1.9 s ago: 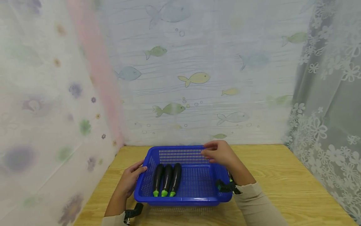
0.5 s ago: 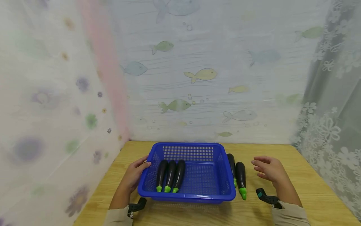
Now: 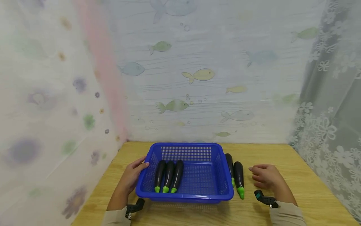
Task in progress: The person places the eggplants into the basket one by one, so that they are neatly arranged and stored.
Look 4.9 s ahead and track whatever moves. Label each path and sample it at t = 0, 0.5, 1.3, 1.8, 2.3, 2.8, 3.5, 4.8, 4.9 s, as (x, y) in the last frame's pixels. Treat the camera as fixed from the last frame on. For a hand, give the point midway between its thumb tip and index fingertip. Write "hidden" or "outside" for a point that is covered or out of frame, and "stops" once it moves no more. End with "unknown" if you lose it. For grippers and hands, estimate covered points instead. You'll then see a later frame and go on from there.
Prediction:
dark eggplant with green stem: (239, 178) (239, 178) (239, 178) (242, 177) (244, 173) (244, 166) (232, 156) (203, 160) (202, 162)
right hand: (251, 166) (245, 168) (239, 169) (242, 168) (246, 163) (246, 154) (234, 144) (202, 148) (200, 150)

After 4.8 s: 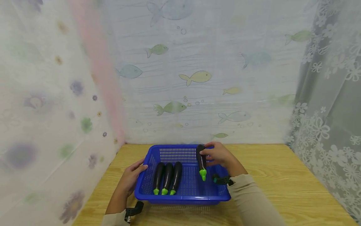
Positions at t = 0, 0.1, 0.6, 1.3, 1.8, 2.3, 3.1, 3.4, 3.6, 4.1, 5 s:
dark eggplant with green stem: (201, 161) (200, 163) (194, 169) (189, 174) (186, 176) stops
right hand: (201, 149) (199, 151) (192, 158) (189, 163) (187, 166) (187, 167) (188, 164) (187, 159) (187, 156) (196, 150) (223, 149)

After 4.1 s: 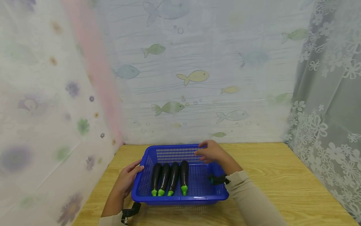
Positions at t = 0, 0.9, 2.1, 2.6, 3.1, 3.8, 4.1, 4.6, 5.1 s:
dark eggplant with green stem: (227, 166) (227, 166) (227, 169) (229, 170) (233, 172) (236, 168) (236, 164) (233, 158) (229, 155)
right hand: (195, 150) (221, 149) (226, 163) (230, 163) (234, 164) (237, 161) (236, 156) (231, 150) (227, 147)

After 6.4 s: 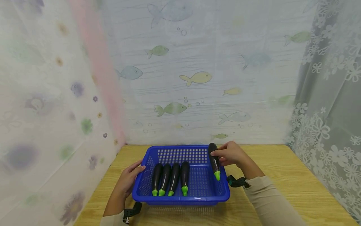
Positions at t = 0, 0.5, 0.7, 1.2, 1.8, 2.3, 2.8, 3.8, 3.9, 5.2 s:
dark eggplant with green stem: (214, 160) (208, 162) (205, 163) (200, 167) (199, 170) (196, 174) (195, 176) (194, 177) stops
right hand: (213, 153) (208, 155) (204, 156) (200, 161) (198, 162) (194, 166) (194, 169) (193, 169) (193, 169) (197, 149)

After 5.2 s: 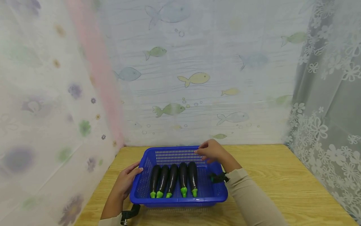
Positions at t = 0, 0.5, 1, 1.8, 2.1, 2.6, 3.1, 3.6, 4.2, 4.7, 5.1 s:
blue plastic basket: (179, 176) (177, 176) (176, 177) (176, 177) (176, 177) (176, 177) (176, 177) (178, 178) (179, 179) (183, 179) (186, 179)
dark eggplant with green stem: hidden hidden hidden (221, 174) (221, 174) (227, 180) (232, 180) (233, 180) (235, 172) (233, 164) (226, 162)
right hand: (196, 150) (207, 145) (214, 148) (215, 163) (214, 164) (223, 165) (231, 166) (231, 169) (234, 162) (232, 154) (224, 152)

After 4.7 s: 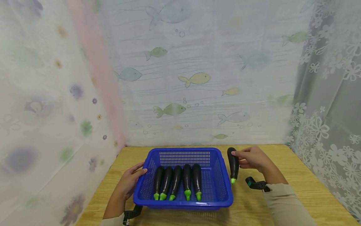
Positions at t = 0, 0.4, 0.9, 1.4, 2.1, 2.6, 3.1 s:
dark eggplant with green stem: (234, 164) (227, 163) (218, 165) (213, 171) (211, 177) (213, 180) (213, 180)
right hand: (233, 154) (225, 152) (217, 154) (211, 161) (209, 165) stops

